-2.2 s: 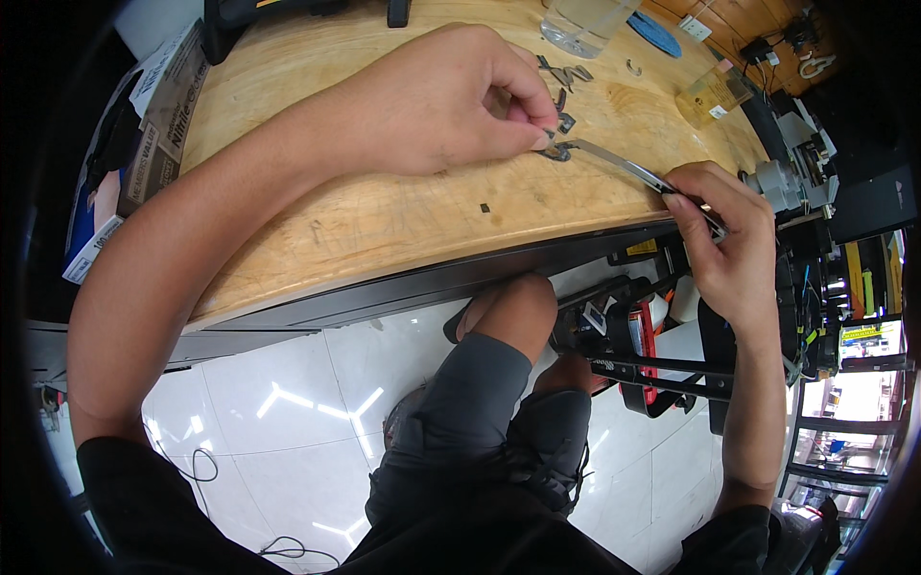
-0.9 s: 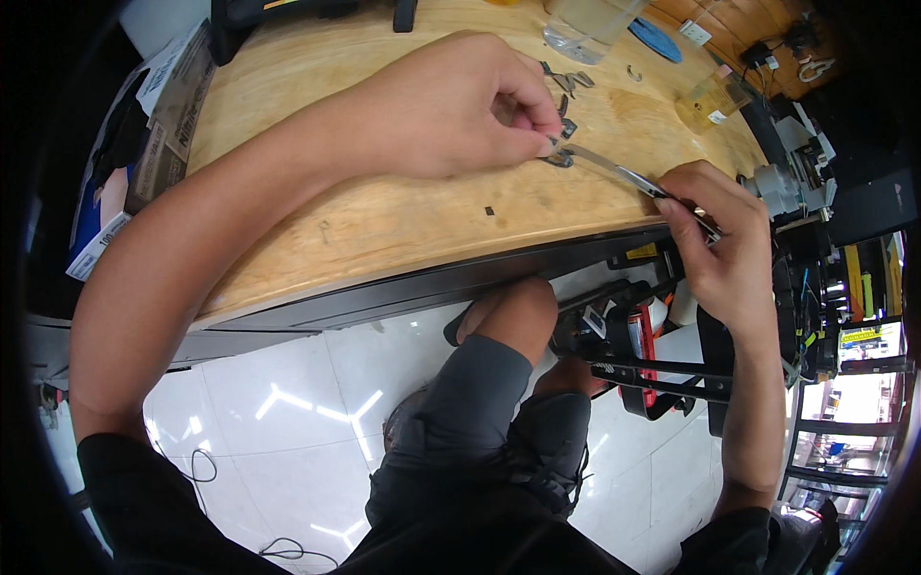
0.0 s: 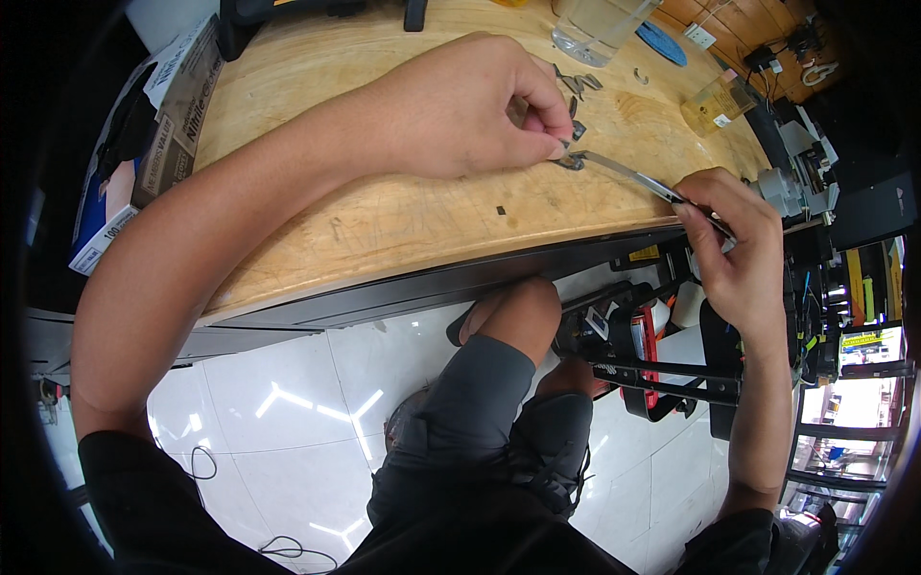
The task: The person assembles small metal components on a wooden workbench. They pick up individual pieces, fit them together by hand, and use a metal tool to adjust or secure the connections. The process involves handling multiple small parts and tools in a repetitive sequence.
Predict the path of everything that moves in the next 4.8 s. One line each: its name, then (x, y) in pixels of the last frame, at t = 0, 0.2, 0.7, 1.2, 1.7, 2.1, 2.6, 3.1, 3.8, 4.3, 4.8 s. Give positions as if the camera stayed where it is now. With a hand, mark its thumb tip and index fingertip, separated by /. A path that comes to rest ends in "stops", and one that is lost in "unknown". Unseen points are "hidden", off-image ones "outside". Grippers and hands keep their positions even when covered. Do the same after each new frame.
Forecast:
right hand: (692, 207)/(686, 197) (689, 208)/(683, 200) (686, 211)/(681, 199) (686, 218)/(683, 200) (692, 211)/(689, 200) (689, 211)/(685, 201) (688, 210)/(684, 200) (685, 208)/(680, 198) (673, 209)/(670, 197) stops

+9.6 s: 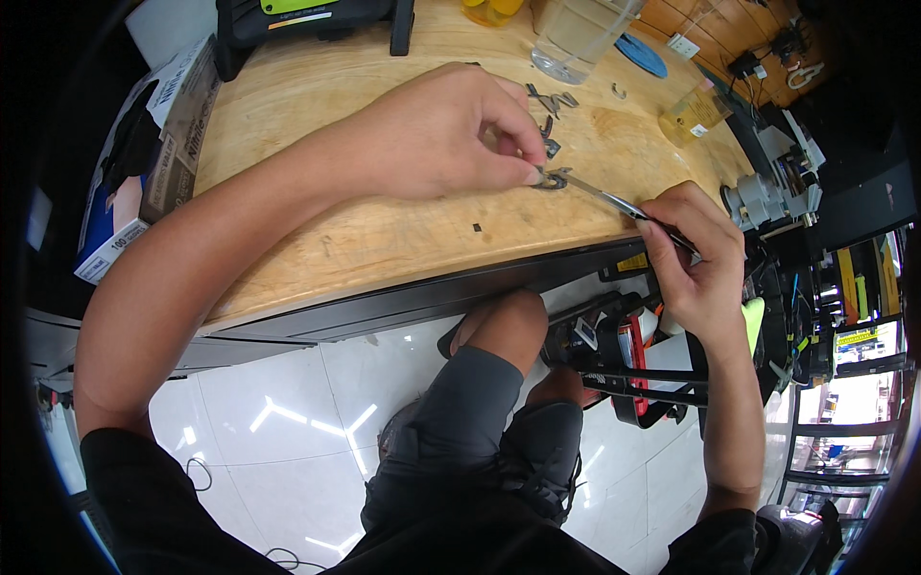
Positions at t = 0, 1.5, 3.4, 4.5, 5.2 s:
slim metal utility knife: (633, 211) (633, 203) (637, 212) (649, 134) (628, 108)
small chrome letter with gray adhesive backing: (553, 180) (551, 184) (554, 185) (551, 172) (534, 175)
left hand: (528, 176)/(528, 166) (528, 178)/(530, 166) (529, 177)/(527, 165) (531, 173)/(532, 163) (519, 158)/(519, 162)
right hand: (654, 227)/(650, 215) (658, 218)/(654, 205) (665, 229)/(658, 216) (671, 167)/(649, 125) (548, 195)/(558, 163)

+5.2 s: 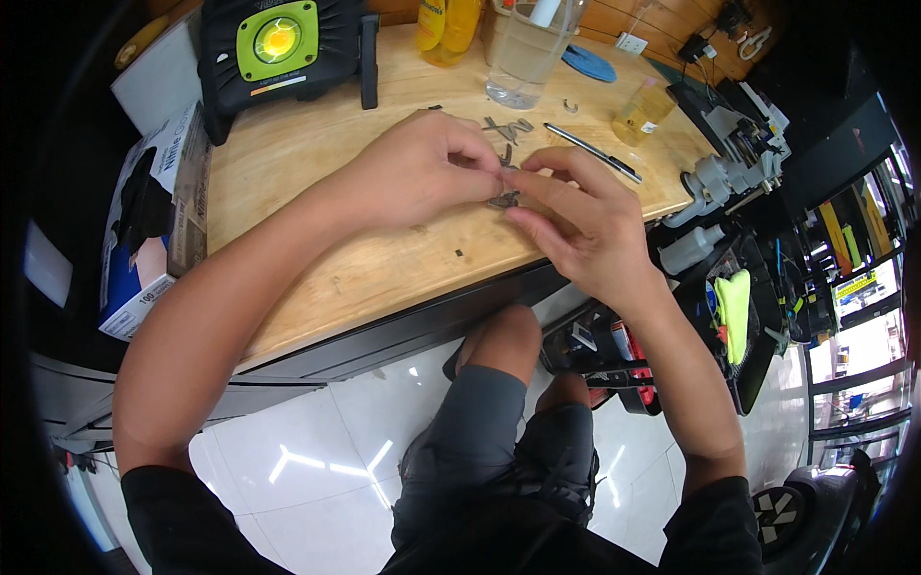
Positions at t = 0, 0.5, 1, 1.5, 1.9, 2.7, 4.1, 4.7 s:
small chrome letter with gray adhesive backing: (504, 198) (516, 196) (497, 194) (498, 197) (498, 197) (489, 191) (502, 164) (510, 155)
left hand: (488, 187)/(489, 190) (494, 187)/(488, 189) (482, 184)/(479, 192) (475, 186)/(471, 191) (491, 184)/(482, 191) (487, 172)/(482, 186) (510, 135)/(486, 159) (511, 144)/(491, 165)
right hand: (518, 214)/(522, 185) (534, 176)/(536, 163) (511, 204)/(517, 195) (584, 148)/(592, 157) (551, 193)/(549, 188) (521, 206)/(520, 192) (518, 167)/(513, 197) (515, 164)/(506, 179)

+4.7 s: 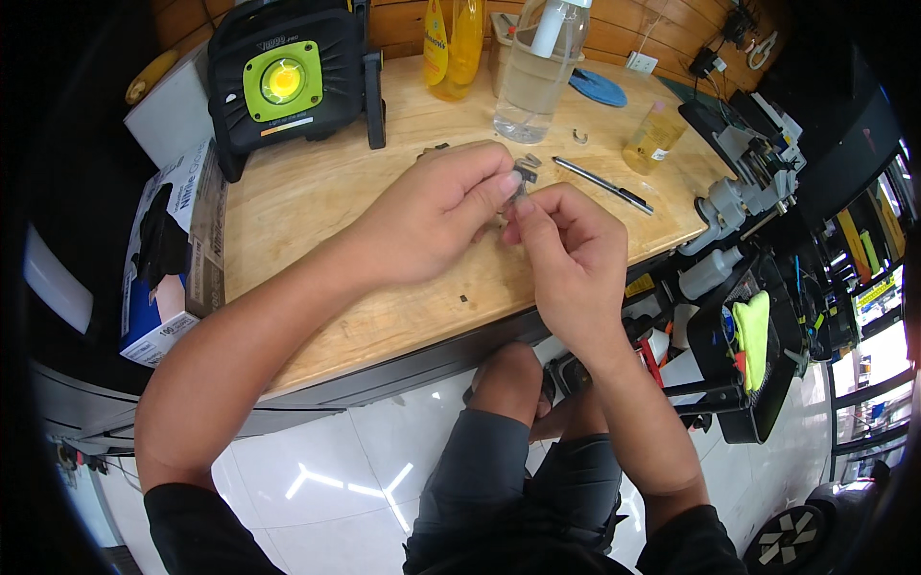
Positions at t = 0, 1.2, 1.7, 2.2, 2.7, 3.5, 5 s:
left hand: (515, 186)/(496, 208) (497, 204)/(484, 199) (495, 209)/(482, 200) (484, 207)/(474, 203) (490, 204)/(481, 215) (490, 172)/(471, 196) (507, 204)/(481, 217)
right hand: (520, 206)/(512, 221) (523, 185)/(523, 222) (514, 190)/(508, 215) (515, 189)/(515, 218) (519, 190)/(518, 220) (531, 175)/(522, 203) (527, 184)/(520, 218)

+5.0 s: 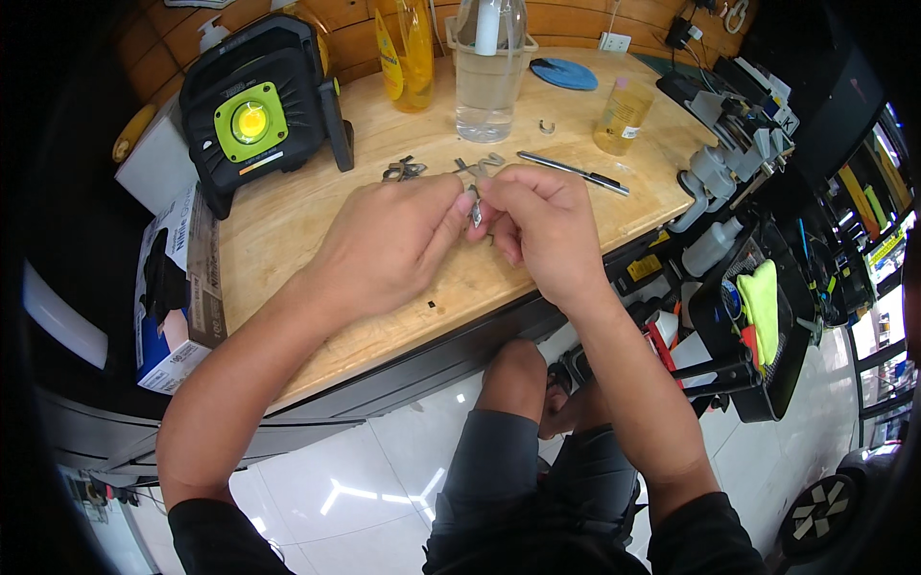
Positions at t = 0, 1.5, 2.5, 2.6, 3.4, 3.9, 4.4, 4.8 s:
small chrome letter with gray adhesive backing: (475, 211) (474, 235) (472, 238) (473, 235) (462, 170) (443, 149) (467, 162) (463, 163)
left hand: (465, 207)/(444, 223) (454, 234)/(432, 233) (414, 198)/(386, 211) (416, 199)/(399, 213) (450, 180)/(452, 170) (428, 167)/(431, 149) (442, 182)/(457, 154) (440, 185)/(458, 153)
right hand: (483, 184)/(481, 219) (483, 219)/(491, 244) (487, 216)/(498, 242) (486, 211)/(492, 236) (479, 168)/(469, 184) (463, 165)/(449, 166) (482, 164)/(465, 173) (477, 167)/(464, 176)

